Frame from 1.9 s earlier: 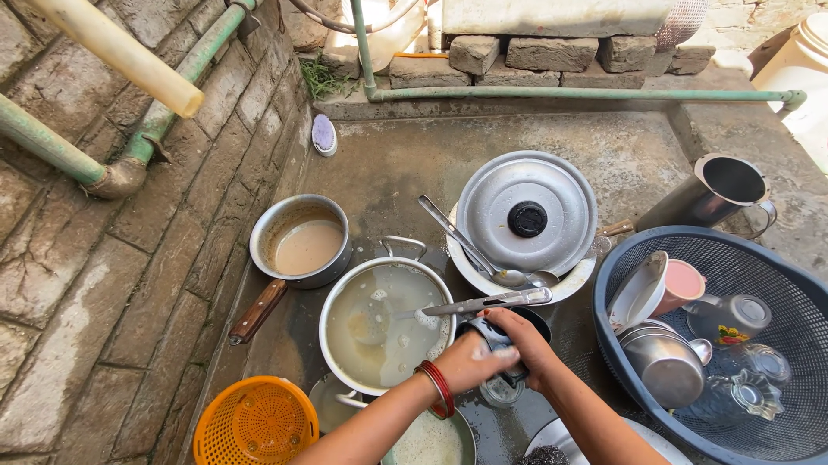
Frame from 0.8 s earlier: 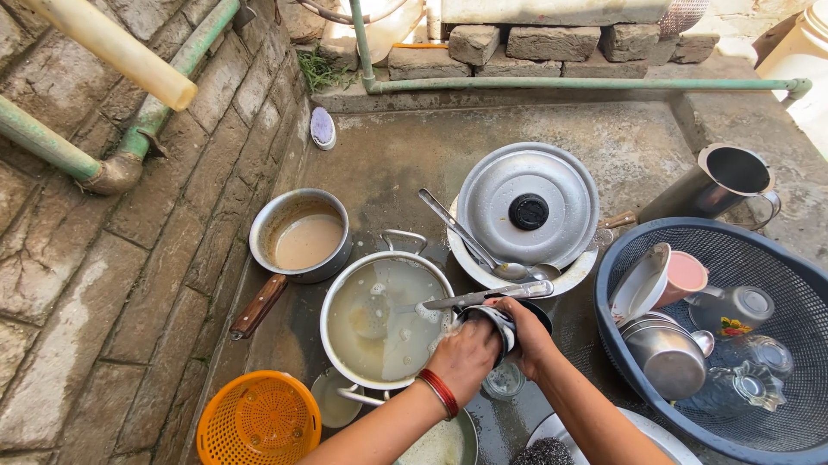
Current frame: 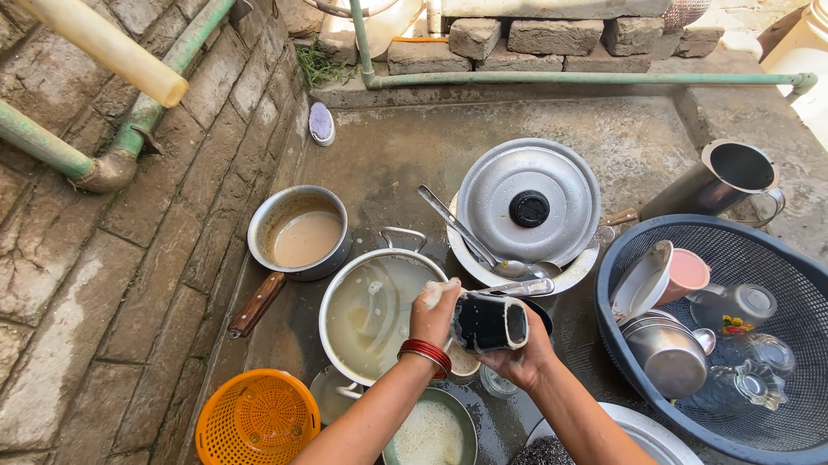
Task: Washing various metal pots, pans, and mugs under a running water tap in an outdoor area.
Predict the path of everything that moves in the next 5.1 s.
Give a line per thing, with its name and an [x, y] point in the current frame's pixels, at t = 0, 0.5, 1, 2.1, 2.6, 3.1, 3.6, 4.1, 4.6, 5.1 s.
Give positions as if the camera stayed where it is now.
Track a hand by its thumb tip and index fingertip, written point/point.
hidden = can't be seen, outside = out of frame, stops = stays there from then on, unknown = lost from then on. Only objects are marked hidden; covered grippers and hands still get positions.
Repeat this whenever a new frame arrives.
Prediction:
black ceramic mug: [490, 323] [494, 317] [485, 312] [495, 312] [473, 309] [489, 325] [473, 332] [456, 340] [482, 296] [495, 314]
pink soapy scrubbing cloth: [442, 297] [447, 284] [445, 286] [465, 307] [436, 279] [481, 310] [497, 324] [453, 295] [442, 296] [469, 278]
left hand: [456, 284]/[459, 288] [458, 284]/[455, 268] [454, 289]/[455, 269] [471, 312]/[469, 295] [437, 280]/[446, 260] [491, 302]/[482, 285] [512, 336]/[505, 315] [464, 288]/[472, 285] [428, 281]/[444, 272] [487, 287]/[465, 244]
right hand: [507, 300]/[481, 304] [517, 300]/[490, 295] [509, 297]/[495, 297] [511, 296]/[498, 294] [477, 323]/[469, 296] [469, 337]/[465, 298] [477, 327]/[480, 305] [460, 354]/[450, 317] [511, 287]/[489, 276] [512, 296]/[494, 292]

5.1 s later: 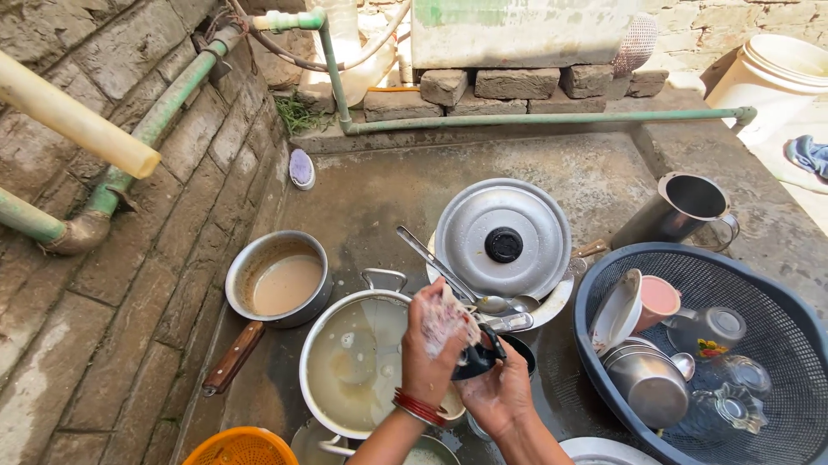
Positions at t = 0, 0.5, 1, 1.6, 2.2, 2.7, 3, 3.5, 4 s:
black ceramic mug: [476, 353] [465, 357] [456, 339] [450, 367] [460, 350] [457, 352] [439, 362] [443, 386] [449, 395]
pink soapy scrubbing cloth: [446, 319] [429, 327] [412, 328] [423, 334] [427, 313] [414, 321] [413, 327] [426, 343] [430, 356]
left hand: [464, 327]/[441, 285] [435, 318]/[446, 312] [409, 312]/[421, 318] [436, 338]/[438, 325] [446, 329]/[421, 299] [428, 332]/[409, 306] [416, 322]/[425, 315] [429, 375]/[443, 318] [432, 387]/[448, 342]
right hand: [492, 334]/[474, 330] [497, 322]/[469, 323] [447, 355]/[446, 341] [443, 384]/[441, 367] [437, 379]/[462, 371] [439, 391]/[448, 372] [442, 379]/[436, 366] [440, 407]/[432, 378] [450, 400]/[442, 385]

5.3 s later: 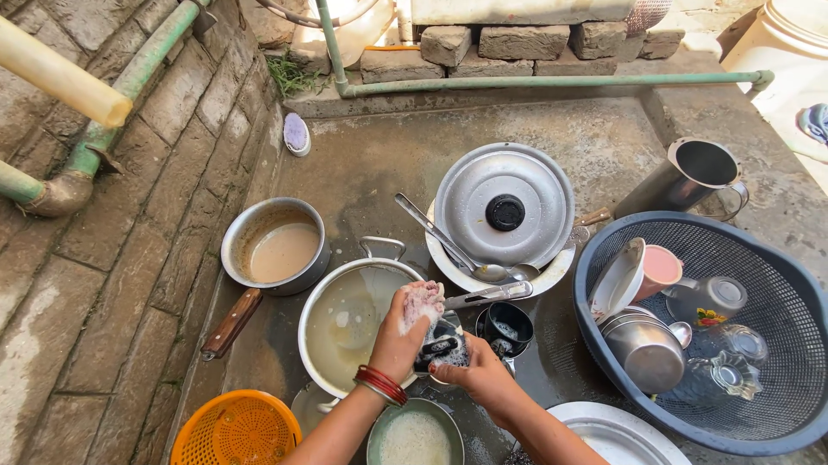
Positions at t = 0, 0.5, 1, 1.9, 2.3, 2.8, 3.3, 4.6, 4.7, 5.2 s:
black ceramic mug: [442, 347] [447, 346] [462, 357] [460, 318] [474, 303] [469, 318] [504, 291] [532, 309] [529, 309] [499, 316]
pink soapy scrubbing cloth: [422, 305] [422, 311] [443, 315] [429, 325] [428, 328] [369, 309] [367, 313] [420, 424] [421, 427] [419, 451]
left hand: [427, 315]/[423, 285] [426, 308]/[438, 299] [455, 322]/[457, 295] [432, 320]/[443, 311] [420, 319]/[432, 311] [362, 295]/[375, 291] [365, 297]/[375, 295] [419, 435]/[424, 400] [416, 435]/[423, 400] [411, 441]/[403, 410]
right hand: [430, 369]/[429, 348] [454, 329]/[443, 334] [462, 334]/[458, 341] [456, 322]/[462, 313] [471, 330]/[471, 317] [477, 351]/[473, 340] [513, 318]/[508, 306] [544, 329]/[538, 312] [541, 328]/[533, 310] [514, 336]/[504, 314]

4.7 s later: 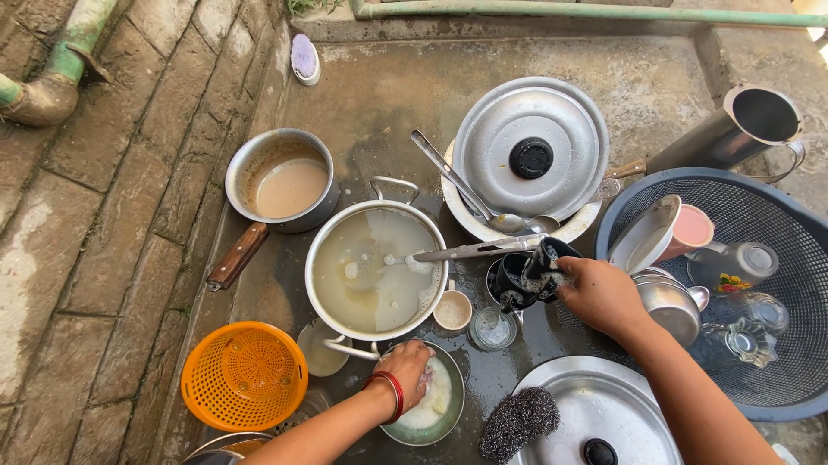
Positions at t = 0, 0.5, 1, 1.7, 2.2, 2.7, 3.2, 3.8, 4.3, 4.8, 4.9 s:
black ceramic mug: [550, 269] [517, 276] [490, 306] [459, 294] [462, 286] [450, 287] [444, 289] [441, 294] [445, 301] stops
pink soapy scrubbing cloth: [426, 378] [422, 399] hidden hidden hidden hidden hidden hidden hidden hidden hidden
left hand: [420, 385]/[429, 352] [415, 389]/[407, 360] [432, 363]/[430, 334] unknown
right hand: [561, 290]/[554, 271] [533, 297]/[522, 274] [508, 325]/[493, 303] [479, 314]/[460, 294] [476, 303]/[463, 274] [466, 305]/[451, 279] [460, 306]/[448, 284] [457, 312]/[444, 286] [460, 319]/[445, 295] stops

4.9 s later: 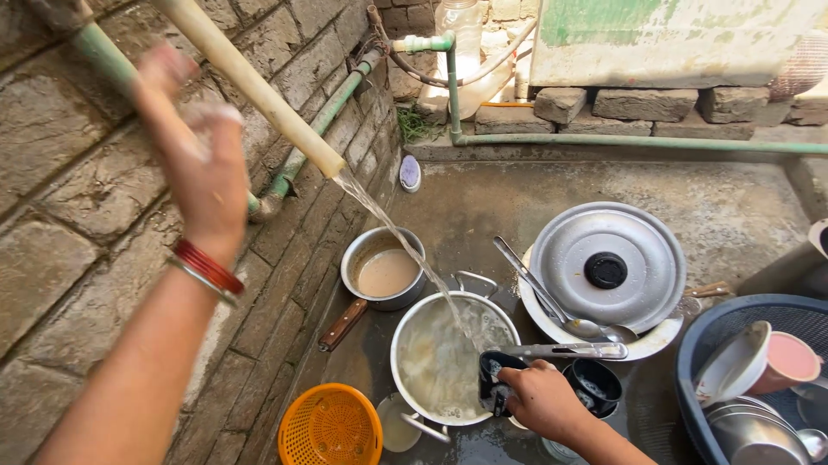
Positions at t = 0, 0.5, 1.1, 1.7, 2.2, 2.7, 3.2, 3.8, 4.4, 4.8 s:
black ceramic mug: [499, 381] [495, 389] [474, 377] [450, 330] [454, 324] [465, 342] [472, 352] [465, 349] [464, 337] [474, 323]
left hand: [229, 119]/[180, 58] [475, 267]/[481, 262] [474, 278]/[483, 266] [469, 297]/[486, 306] [454, 301]/[466, 299] [460, 353]/[455, 336] [469, 354]/[464, 343] [451, 327]/[452, 334] [439, 309]/[447, 321] [476, 319]/[470, 319]
right hand: [513, 403]/[500, 377] [513, 414]/[509, 402] [489, 392]/[482, 381] [463, 329]/[457, 331] [472, 333]/[465, 325] [472, 342]/[469, 337] [459, 321]/[446, 323] [450, 309]/[437, 311] [444, 302]/[431, 301] [490, 300]/[483, 300]

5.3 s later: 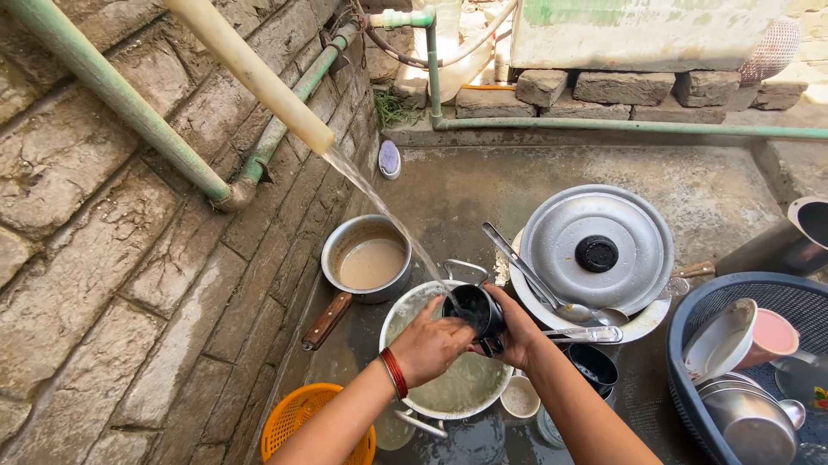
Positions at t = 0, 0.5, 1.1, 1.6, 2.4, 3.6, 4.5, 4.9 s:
black ceramic mug: [474, 316] [474, 311] [473, 298] [477, 303] [470, 292] [460, 300] [463, 329] [467, 329]
left hand: [464, 345]/[470, 337] [488, 313]/[475, 325] [486, 307]/[478, 310] [482, 336]/[476, 330] [464, 277]/[465, 299] [436, 275]/[450, 284] [438, 301]/[448, 303] [439, 298]/[452, 303]
right hand: [490, 283]/[466, 305] [494, 284]/[477, 300] [495, 278]/[483, 289] [492, 279]/[474, 289] [481, 280]/[480, 277] [481, 282]/[476, 278] [484, 339]/[471, 299] [474, 331]/[471, 299]

